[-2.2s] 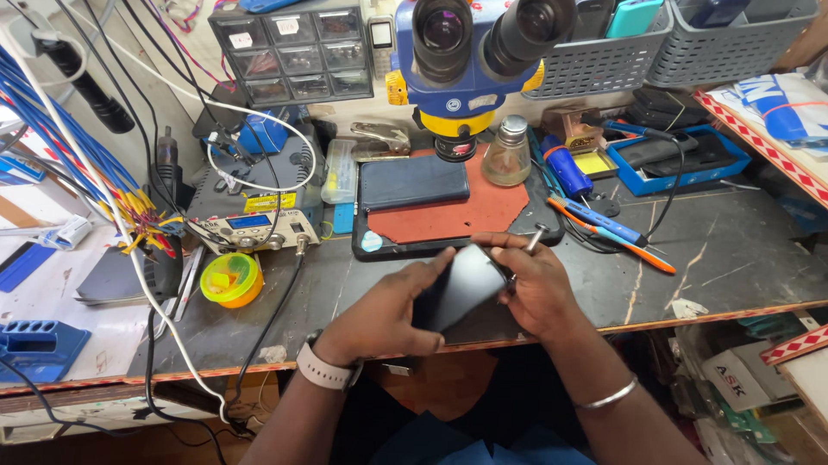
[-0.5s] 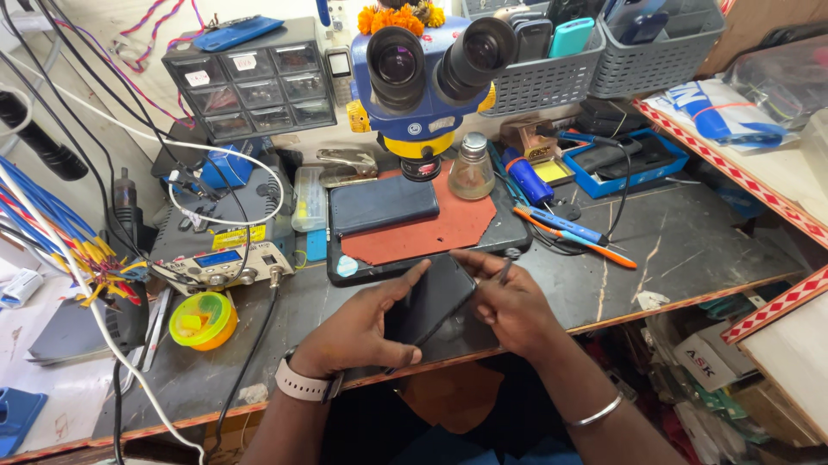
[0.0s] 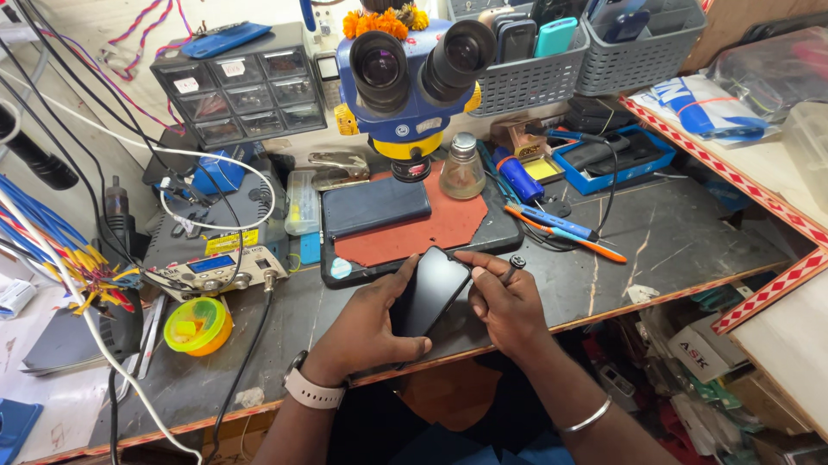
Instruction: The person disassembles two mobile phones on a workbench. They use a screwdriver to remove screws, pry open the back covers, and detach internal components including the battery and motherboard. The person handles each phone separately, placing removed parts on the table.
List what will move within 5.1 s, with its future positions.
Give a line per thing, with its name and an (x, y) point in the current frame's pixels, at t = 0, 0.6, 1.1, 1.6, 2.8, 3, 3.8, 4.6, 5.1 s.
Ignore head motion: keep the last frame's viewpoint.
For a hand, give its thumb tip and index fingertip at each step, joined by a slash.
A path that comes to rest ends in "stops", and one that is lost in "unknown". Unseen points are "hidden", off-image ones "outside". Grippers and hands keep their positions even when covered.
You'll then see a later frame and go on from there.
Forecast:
black smartphone body with exposed battery: (431, 294) (430, 291) (429, 291) (418, 292) (426, 280) (415, 277) (377, 279) (392, 290) (410, 331)
black phone back cover: hidden hidden hidden hidden (423, 296) (423, 297) (434, 299) (412, 281) (412, 281)
silver precision screwdriver: (508, 275) (512, 268) (505, 260) (493, 264) (496, 259) (492, 257) (493, 250) (464, 332) (500, 254)
left hand: (425, 350)/(416, 252) (430, 346)/(414, 250) (416, 348)/(417, 250) (395, 341)/(423, 255) (418, 311)/(427, 263) (403, 294)/(418, 267) (369, 267)/(378, 246) (381, 276)/(390, 250) (405, 312)/(411, 293)
right hand: (474, 274)/(456, 261) (471, 274)/(457, 258) (470, 274)/(456, 263) (463, 279)/(450, 261) (466, 263)/(457, 252) (463, 268)/(455, 252) (465, 264)/(465, 254) (442, 348)/(455, 324) (494, 258)/(486, 257)

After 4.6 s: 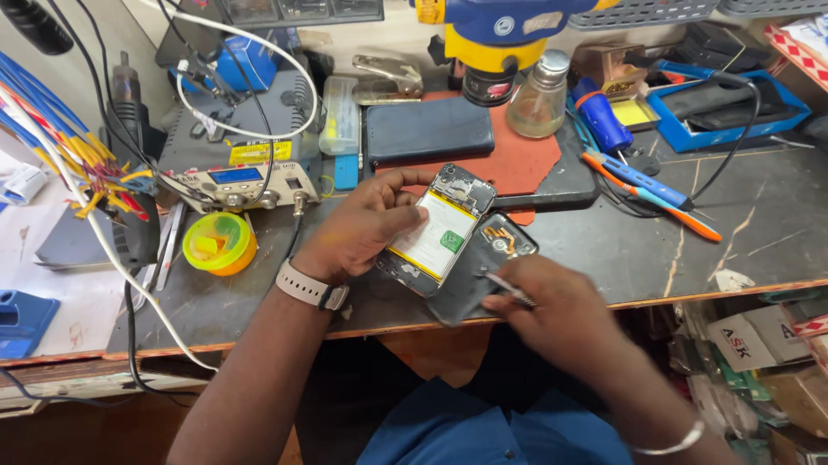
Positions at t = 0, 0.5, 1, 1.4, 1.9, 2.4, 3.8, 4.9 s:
black smartphone body with exposed battery: (436, 231) (452, 280) (461, 280) (457, 269) stops
silver precision screwdriver: (512, 291) (576, 209) (553, 208) (541, 223) (529, 216) (510, 211) (512, 209) (517, 199)
left hand: (426, 215)/(439, 185) (449, 259)/(458, 239) (458, 313)/(463, 246) (464, 314)/(464, 241) (465, 308)/(465, 240) (463, 304)/(463, 240) (464, 302)/(463, 238) (464, 308)/(473, 234)
right hand: (485, 304)/(502, 280) (568, 213)/(555, 210) (544, 210)/(585, 164) (536, 221)/(570, 173) (521, 219)/(536, 168) (502, 218)/(501, 163) (507, 228)/(514, 158) (511, 213)/(540, 161)

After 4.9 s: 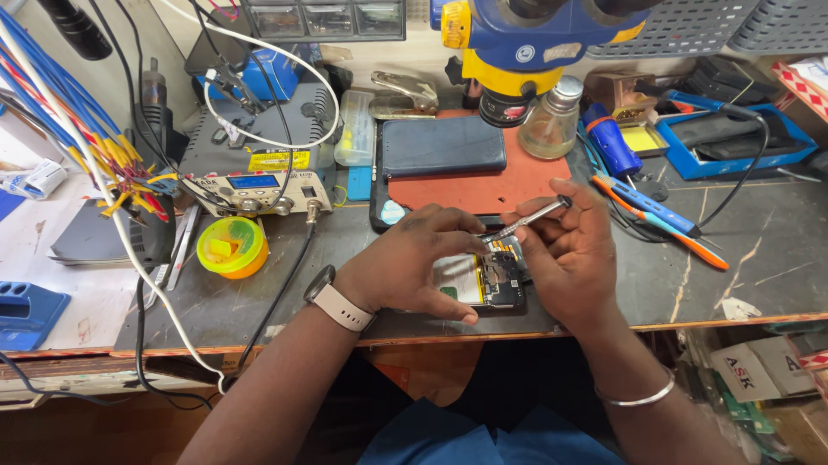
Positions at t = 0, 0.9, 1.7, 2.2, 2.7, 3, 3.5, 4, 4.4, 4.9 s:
silver precision screwdriver: (527, 220) (548, 222) (531, 225) (539, 215) (540, 219) (537, 218) (541, 215) (559, 216) stops
right hand: (520, 233)/(552, 184) (544, 227)/(579, 178) (521, 234)/(540, 180) (529, 230)/(556, 173) (530, 234)/(561, 172) (530, 233)/(561, 175) (525, 234)/(565, 171) (541, 231)/(589, 176) (542, 233)/(582, 180) (543, 233)/(583, 181)

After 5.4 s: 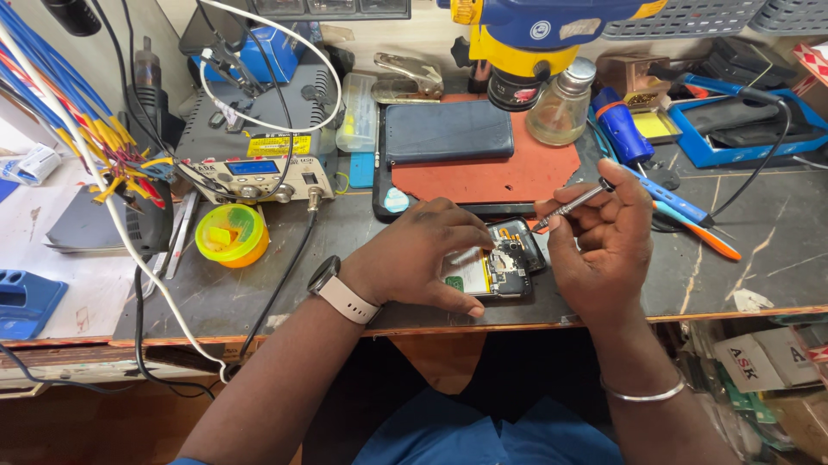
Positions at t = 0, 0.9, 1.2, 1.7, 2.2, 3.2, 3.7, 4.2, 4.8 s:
silver precision screwdriver: (571, 207) (560, 217) (554, 220) (544, 217) (539, 222) (543, 225) (547, 222) (551, 221) (570, 216)
right hand: (553, 218)/(602, 165) (550, 228)/(589, 173) (547, 235)/(578, 174) (536, 234)/(555, 175) (528, 235)/(544, 182) (543, 234)/(563, 177) (542, 233)/(572, 172) (539, 233)/(575, 172) (562, 229)/(600, 170)

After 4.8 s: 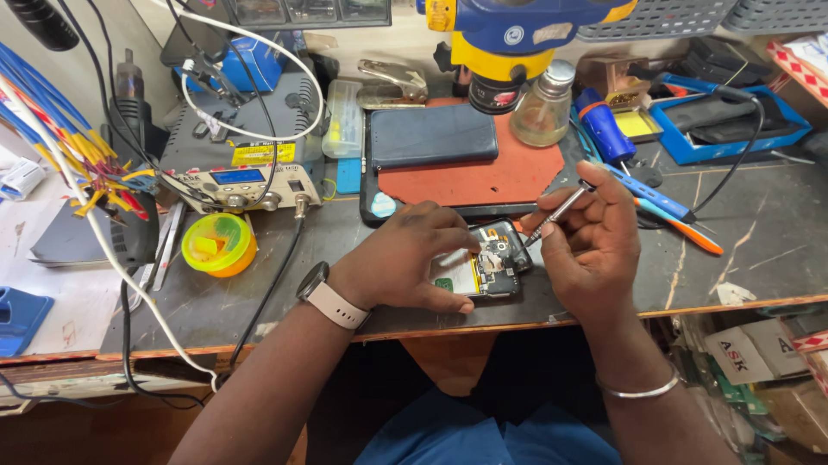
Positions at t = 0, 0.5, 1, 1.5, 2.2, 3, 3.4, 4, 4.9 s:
silver precision screwdriver: (554, 216) (545, 224) (534, 235) (537, 243) (533, 240) (530, 233) (536, 252) (538, 248) (572, 216)
right hand: (546, 229)/(581, 170) (541, 241)/(560, 181) (530, 248)/(545, 194) (536, 250)/(552, 198) (527, 250)/(542, 198) (520, 242)/(531, 198) (524, 255)/(532, 227) (523, 259)/(531, 222) (562, 215)/(588, 188)

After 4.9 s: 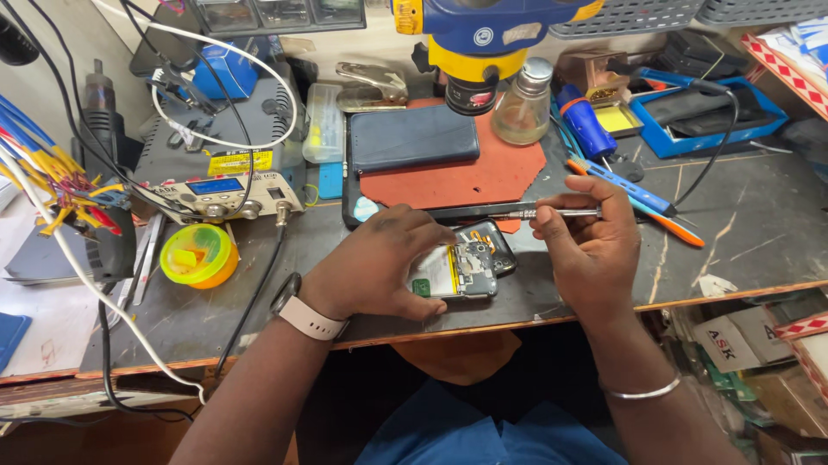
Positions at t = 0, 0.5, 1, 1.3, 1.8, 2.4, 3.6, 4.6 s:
black smartphone body with exposed battery: (439, 273) (404, 264) (407, 266) (407, 266) (405, 255) (384, 229) (393, 241) (407, 255)
silver precision screwdriver: (554, 213) (547, 209) (485, 215) (482, 213) (537, 202) (522, 202) (516, 207) (531, 230)
left hand: (440, 314)/(453, 239) (419, 261)/(435, 239) (409, 226)/(439, 247) (402, 248)/(433, 241) (402, 217)/(427, 230) (383, 191)/(430, 234) (384, 199)/(441, 221) (420, 232)/(444, 254)
right hand: (544, 212)/(569, 184) (543, 212)/(560, 190) (517, 231)/(514, 218) (511, 215)/(505, 200) (543, 209)/(542, 190) (525, 225)/(538, 220) (521, 229)/(527, 214) (503, 237)/(500, 230)

